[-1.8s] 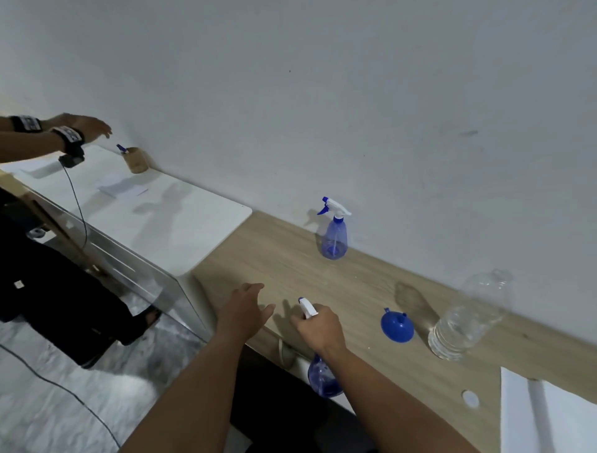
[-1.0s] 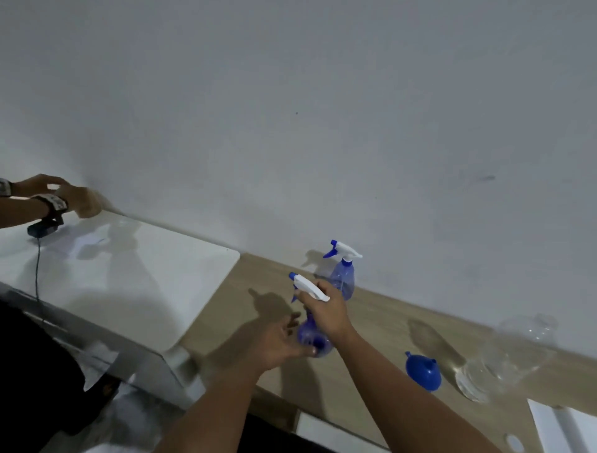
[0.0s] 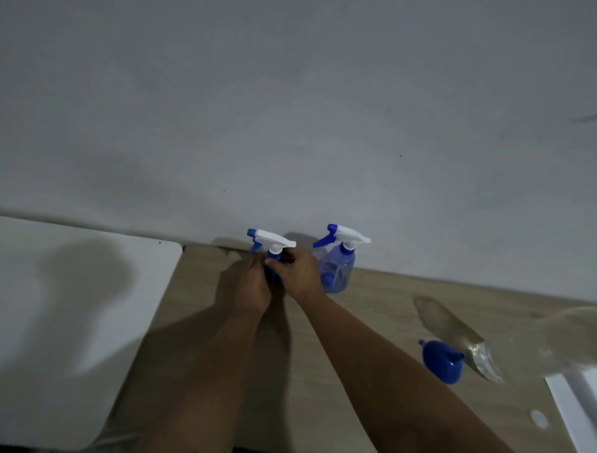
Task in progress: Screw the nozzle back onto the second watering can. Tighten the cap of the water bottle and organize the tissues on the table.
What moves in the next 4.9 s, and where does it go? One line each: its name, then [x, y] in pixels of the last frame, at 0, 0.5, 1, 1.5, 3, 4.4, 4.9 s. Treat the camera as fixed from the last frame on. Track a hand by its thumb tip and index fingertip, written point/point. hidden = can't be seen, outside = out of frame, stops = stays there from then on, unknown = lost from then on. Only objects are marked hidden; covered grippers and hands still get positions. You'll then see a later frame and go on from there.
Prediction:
white bottle cap: [539, 418] [539, 418] [539, 418] [546, 421] outside outside outside
clear plastic water bottle: [539, 347] [539, 347] [539, 347] [544, 341] [566, 366] [586, 374] [581, 366]
left hand: [267, 275]/[266, 262] [278, 322]/[270, 311] [480, 376]/[454, 326] outside/[567, 326] outside/[582, 328] outside/[586, 326] [516, 415]/[458, 344]
right hand: [267, 261]/[275, 249] [300, 298]/[304, 283] [504, 399]/[498, 406] [555, 433]/[549, 408] outside outside [593, 382]/outside

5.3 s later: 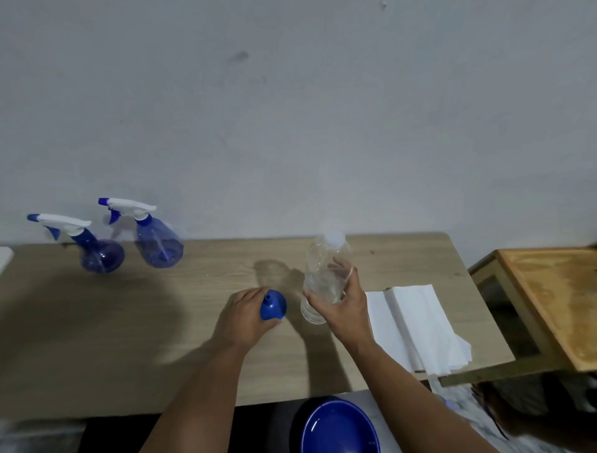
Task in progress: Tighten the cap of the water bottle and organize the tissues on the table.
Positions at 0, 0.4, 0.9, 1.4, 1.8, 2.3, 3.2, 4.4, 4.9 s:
white bottle cap: [334, 237] [337, 203] [311, 167] [299, 165] stops
clear plastic water bottle: [326, 279] [324, 249] [305, 212] [298, 213] stops
blue funnel: [272, 305] [270, 276] [267, 243] [264, 247] stops
white tissue sheet: [417, 329] [417, 329] [417, 329] [417, 329] [417, 329] [417, 329] [417, 329] [430, 312] [422, 312]
left hand: [281, 323]/[266, 290] [280, 293]/[264, 266] [276, 259]/[263, 235] [273, 262]/[255, 234] [271, 292]/[253, 265] [348, 342]/[334, 307] [394, 354]/[388, 325] [423, 292]/[429, 284] [403, 278]/[404, 269]
right hand: [305, 294]/[332, 260] [307, 262]/[330, 234] [290, 222]/[311, 198] [280, 230]/[310, 202] [303, 266]/[327, 244] [427, 353]/[447, 339] [461, 331]/[464, 323] [433, 320]/[438, 303] [460, 330]/[454, 321]

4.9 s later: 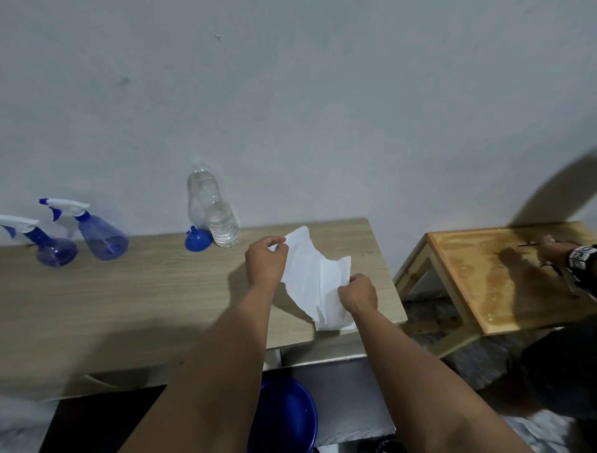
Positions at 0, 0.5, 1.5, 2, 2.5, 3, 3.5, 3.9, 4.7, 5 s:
white tissue sheet: [307, 276] [299, 261] [167, 272] [19, 295] [17, 306] [18, 310] [33, 307] [56, 301] [134, 295] [168, 291]
left hand: [280, 246]/[284, 240] [280, 232]/[288, 223] [116, 277]/[114, 262] outside outside outside [8, 315]/[8, 291] [35, 308]/[35, 287] [114, 301]/[114, 277] [151, 297]/[150, 274]
right hand: [346, 292]/[345, 286] [317, 254]/[323, 260] [172, 269]/[177, 261] [33, 288]/[47, 280] [41, 299]/[50, 292] [34, 297]/[67, 270] [19, 313]/[52, 283] [43, 305]/[80, 277] [137, 301]/[160, 274] [171, 299]/[194, 273]

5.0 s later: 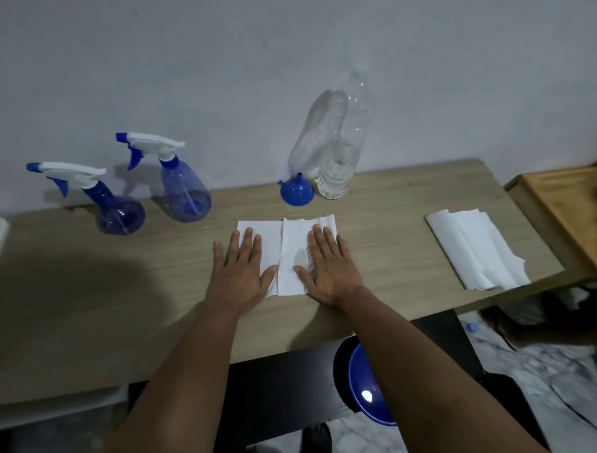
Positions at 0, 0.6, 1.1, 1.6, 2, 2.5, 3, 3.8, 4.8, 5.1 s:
white tissue sheet: [284, 256] [339, 265] [295, 295] [119, 310] [42, 320] [53, 331] [166, 345] [326, 308] [468, 316] outside
left hand: [273, 264]/[256, 235] [329, 277]/[310, 247] [278, 312]/[261, 275] [90, 332]/[85, 290] outside/[10, 309] [22, 353]/[28, 318] [143, 363]/[138, 324] [315, 322]/[300, 287] [452, 303]/[461, 306] outside
right hand: [298, 265]/[313, 231] [351, 276]/[368, 245] [297, 311]/[324, 275] [117, 324]/[163, 281] [41, 331]/[91, 283] [62, 342]/[97, 293] [187, 357]/[204, 307] [348, 320]/[356, 277] [495, 313]/[487, 319] outside

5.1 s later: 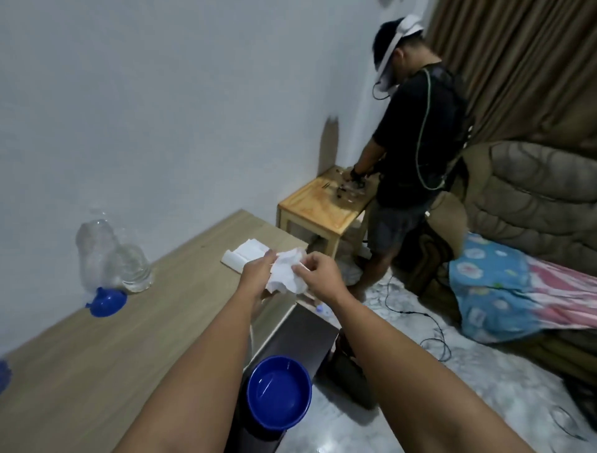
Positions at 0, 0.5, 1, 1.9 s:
white tissue sheet: [285, 272] [351, 269] [404, 280] [402, 339]
left hand: [279, 249]/[282, 262] [351, 259]/[352, 264] [394, 280]/[391, 274] [399, 334]/[393, 334]
right hand: [293, 268]/[301, 270] [365, 252]/[369, 258] [417, 272]/[416, 276] [411, 341]/[412, 344]

